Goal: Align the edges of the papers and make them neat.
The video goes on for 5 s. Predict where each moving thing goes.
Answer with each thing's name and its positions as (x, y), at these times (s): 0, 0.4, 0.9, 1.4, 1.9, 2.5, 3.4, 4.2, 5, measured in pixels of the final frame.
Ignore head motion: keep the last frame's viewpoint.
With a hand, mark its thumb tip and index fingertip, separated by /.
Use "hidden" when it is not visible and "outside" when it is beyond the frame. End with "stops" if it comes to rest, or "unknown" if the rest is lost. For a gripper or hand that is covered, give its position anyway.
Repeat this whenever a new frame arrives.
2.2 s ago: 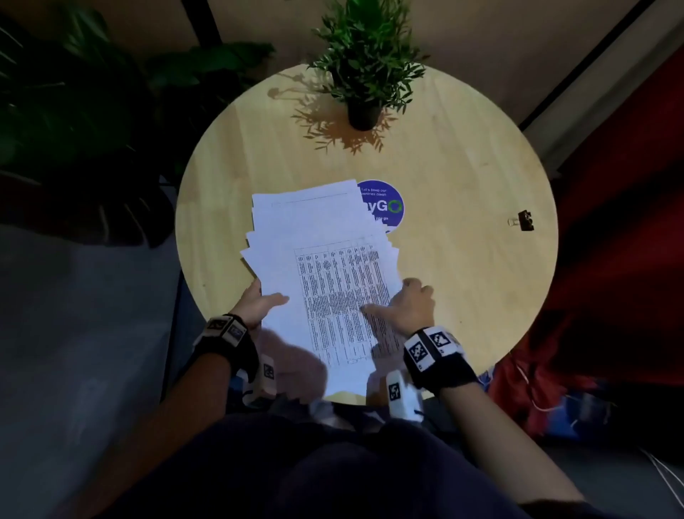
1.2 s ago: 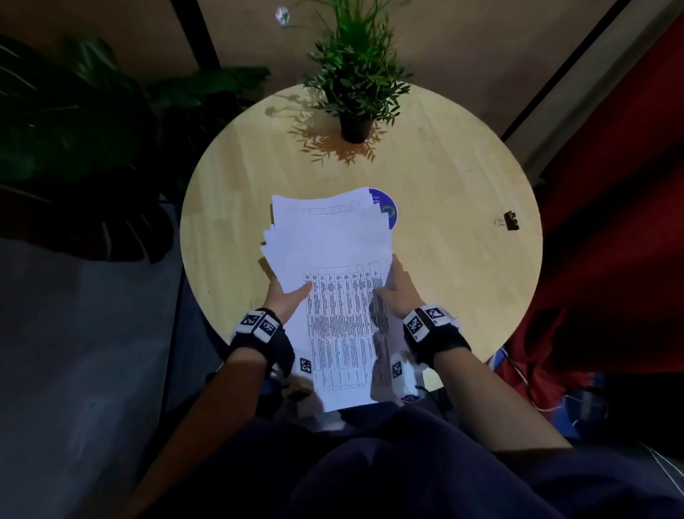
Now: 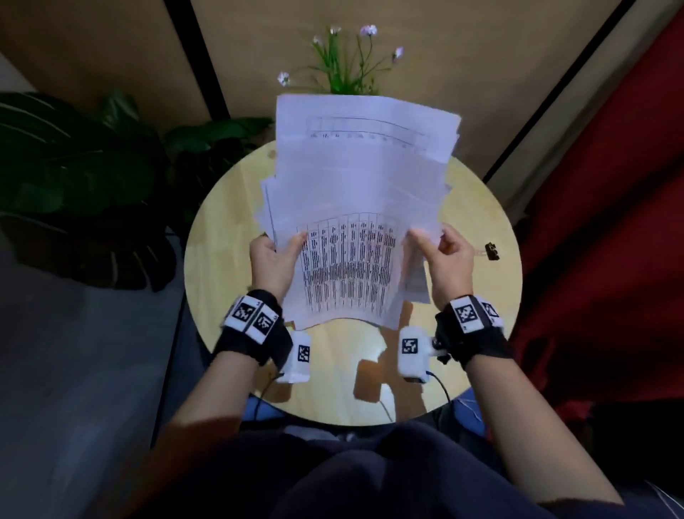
stack of printed papers: (358, 209) (365, 223) (367, 223) (386, 238) (383, 233) (361, 228) (383, 239) (367, 223) (360, 230)
left hand: (307, 226)/(276, 249) (324, 244)/(319, 241) (345, 249)/(289, 213) (337, 251)/(317, 229) (343, 237)/(279, 209) (336, 248)/(322, 245) (360, 242)/(306, 198) (341, 241)/(326, 223) (352, 244)/(354, 232)
right hand: (411, 234)/(418, 224) (401, 250)/(404, 237) (405, 247)/(415, 226) (427, 240)/(431, 229) (420, 237)/(450, 217) (419, 249)/(416, 238) (410, 229)/(433, 204) (421, 178)/(463, 122) (393, 224)/(389, 180)

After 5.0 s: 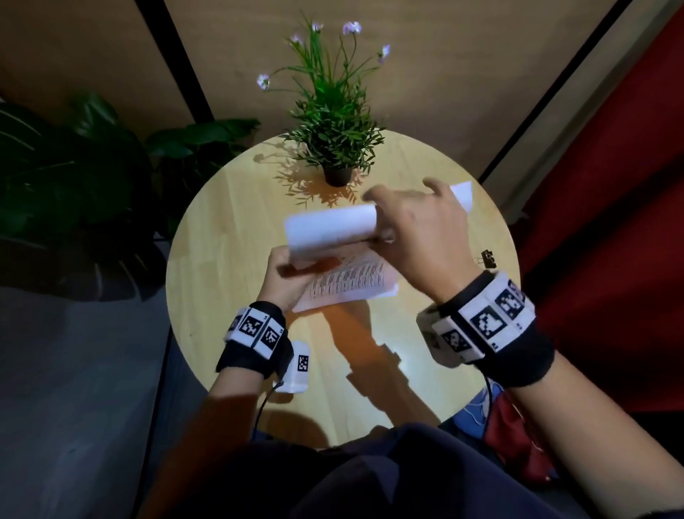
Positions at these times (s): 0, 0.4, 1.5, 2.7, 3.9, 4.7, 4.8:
stack of printed papers: (342, 251) (364, 250) (332, 254) (342, 276) (341, 274) (348, 269) (344, 256)
left hand: (336, 265)/(337, 253) (354, 244)/(348, 239) (259, 265)/(257, 254) (305, 296)/(289, 280) (262, 281)/(276, 275) (325, 264)/(330, 255) (306, 243)/(285, 212)
right hand: (377, 246)/(372, 198) (398, 239)/(432, 235) (424, 198)/(418, 206) (398, 285)/(413, 256) (410, 250)/(401, 215) (366, 262)/(356, 246) (364, 252)/(363, 247)

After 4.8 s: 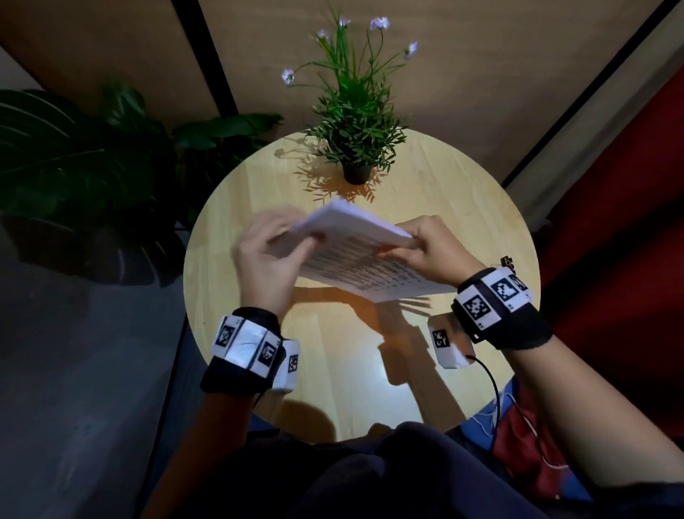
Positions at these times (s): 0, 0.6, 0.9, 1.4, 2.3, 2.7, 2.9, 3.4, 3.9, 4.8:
stack of printed papers: (358, 255) (355, 258) (365, 254) (370, 264) (370, 258) (381, 248) (386, 246) (389, 246) (370, 252) (363, 250)
left hand: (320, 239)/(302, 207) (328, 258)/(285, 244) (360, 283)/(282, 218) (339, 268)/(317, 239) (310, 221)/(309, 208) (333, 242)/(333, 226) (336, 239)/(339, 229) (349, 255)/(341, 243) (328, 218)/(346, 218) (310, 225)/(334, 222)
right hand: (378, 251)/(378, 247) (394, 268)/(396, 249) (396, 261)/(399, 246) (399, 260)/(402, 246) (412, 240)/(410, 208) (430, 225)/(435, 222) (443, 217)/(463, 218) (400, 262)/(410, 247) (423, 223)/(401, 229) (390, 241)/(400, 216)

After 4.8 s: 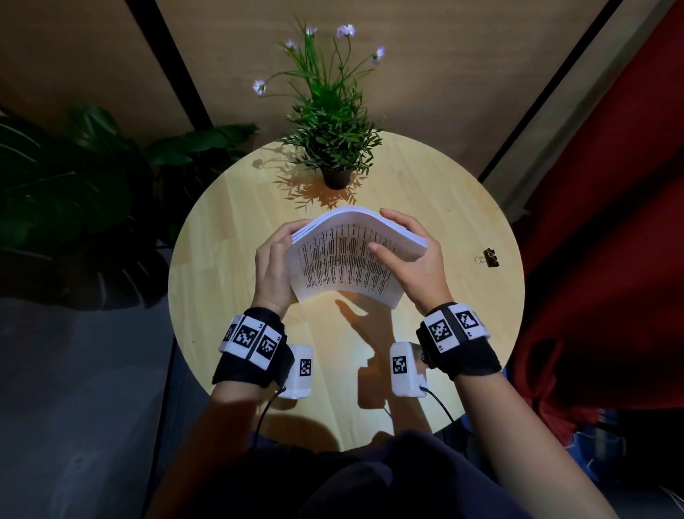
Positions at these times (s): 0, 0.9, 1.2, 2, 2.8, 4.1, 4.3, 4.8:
stack of printed papers: (347, 255) (372, 249) (385, 243) (349, 262) (329, 267) (315, 280) (316, 281) (325, 278)
left hand: (292, 234)/(317, 229) (344, 240)/(339, 245) (355, 199)/(351, 215) (317, 224)/(318, 221) (277, 247)/(262, 244) (282, 268)/(281, 277) (281, 274)/(246, 283) (281, 258)/(278, 251)
right hand: (373, 243)/(381, 218) (391, 260)/(397, 251) (414, 274)/(422, 259) (440, 285)/(442, 282) (363, 269)/(364, 257) (340, 272)/(342, 252) (345, 277)/(348, 258) (354, 305)/(360, 298)

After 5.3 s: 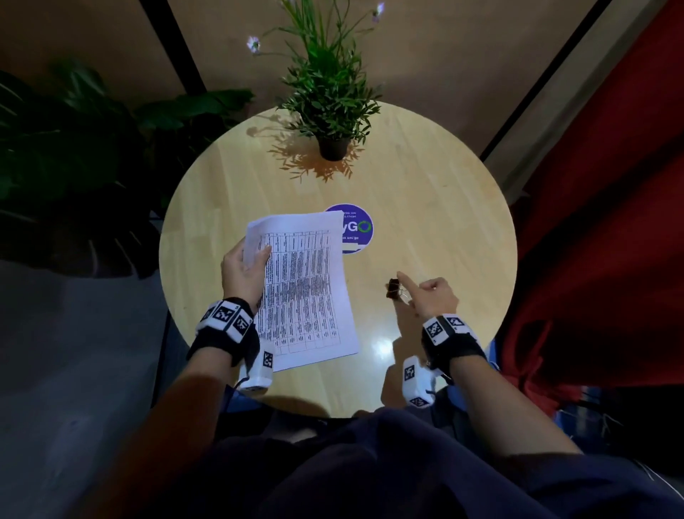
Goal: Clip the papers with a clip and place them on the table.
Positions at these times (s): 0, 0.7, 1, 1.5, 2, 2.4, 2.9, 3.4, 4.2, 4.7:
stack of printed papers: (300, 289) (297, 291) (298, 294) (304, 305) (305, 311) (303, 313) (302, 312) (308, 320) (312, 325) (313, 313)
black binder clip: (393, 289) (395, 291) (381, 279) (339, 226) (328, 239) (320, 253) (301, 252) (305, 255) (314, 259) (321, 250)
left hand: (270, 244)/(269, 237) (265, 248)/(268, 246) (266, 252)/(269, 247) (282, 259)/(286, 252) (285, 264)/(289, 259) (283, 268)/(289, 262) (275, 265)/(280, 266) (280, 273)/(286, 266) (281, 276)/(287, 271) (283, 267)/(287, 263)
right hand: (398, 271)/(418, 290) (398, 290)/(412, 293) (386, 283)/(403, 268) (351, 229)/(357, 216) (341, 231)/(344, 222) (333, 240)/(331, 232) (309, 248)/(305, 222) (305, 237)/(308, 219) (316, 231)/(317, 226) (335, 284)/(357, 263)

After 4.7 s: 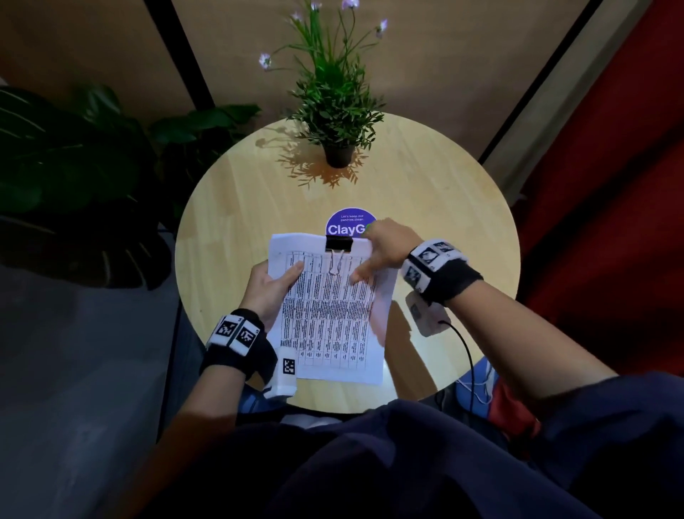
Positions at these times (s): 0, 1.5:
stack of printed papers: (330, 308) (425, 215)
black binder clip: (339, 245) (419, 172)
left hand: (300, 265)/(304, 261) (398, 254)/(391, 244)
right hand: (351, 280)/(370, 260) (480, 248)/(477, 246)

